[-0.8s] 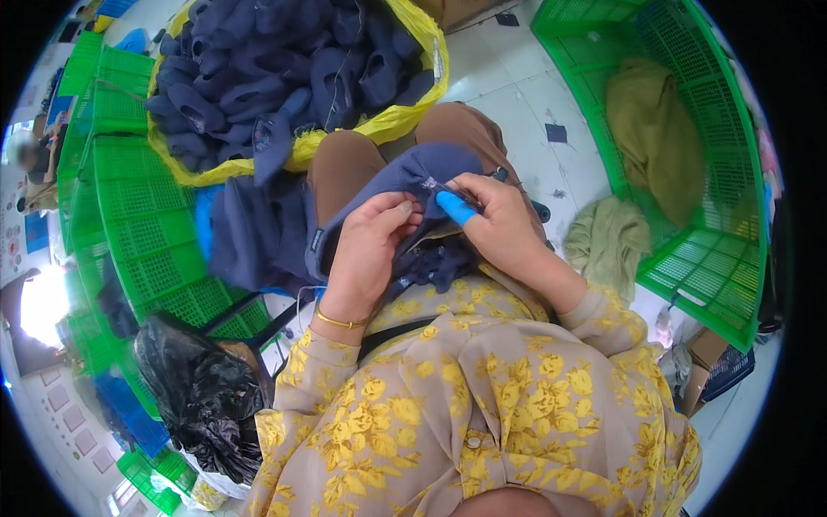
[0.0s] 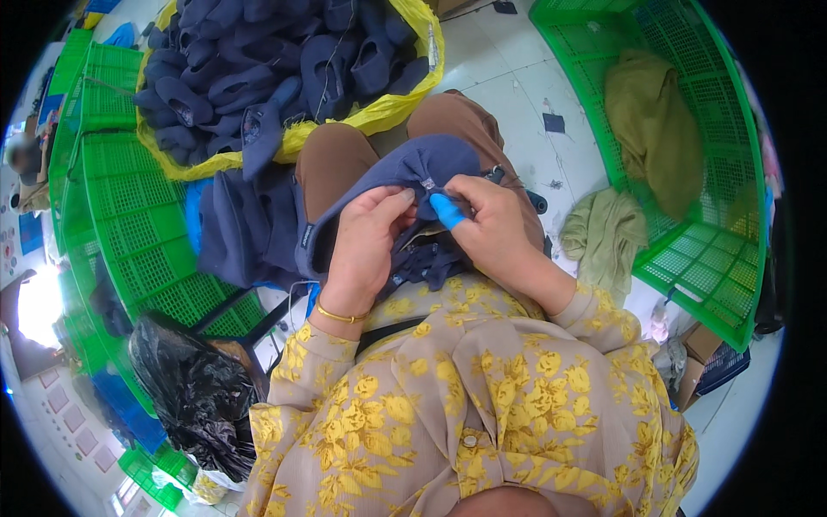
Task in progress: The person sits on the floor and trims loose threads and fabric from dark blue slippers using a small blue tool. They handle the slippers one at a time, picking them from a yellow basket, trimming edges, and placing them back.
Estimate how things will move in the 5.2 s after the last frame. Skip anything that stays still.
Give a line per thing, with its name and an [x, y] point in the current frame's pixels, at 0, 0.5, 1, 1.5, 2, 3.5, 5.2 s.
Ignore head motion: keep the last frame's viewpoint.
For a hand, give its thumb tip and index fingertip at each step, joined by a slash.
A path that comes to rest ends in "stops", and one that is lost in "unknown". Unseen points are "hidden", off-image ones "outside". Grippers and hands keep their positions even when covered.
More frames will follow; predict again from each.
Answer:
left hand: [406, 192]/[412, 193] [420, 183]/[419, 195] [427, 181]/[422, 198] [410, 194]/[414, 196] stops
right hand: [441, 204]/[452, 200] [443, 204]/[455, 202] [439, 208]/[449, 203] [459, 219]/[444, 202] [460, 226]/[440, 200] [453, 221]/[438, 197] unknown

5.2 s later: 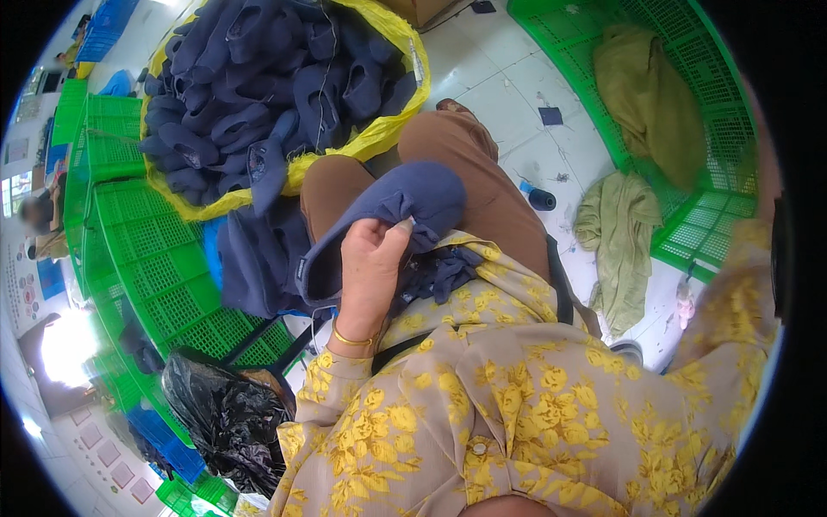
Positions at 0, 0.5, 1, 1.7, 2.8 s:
left hand: [407, 216]/[411, 222] [422, 219]/[428, 210] [417, 218]/[422, 211] [420, 227]/[417, 219] [417, 221]/[420, 218]

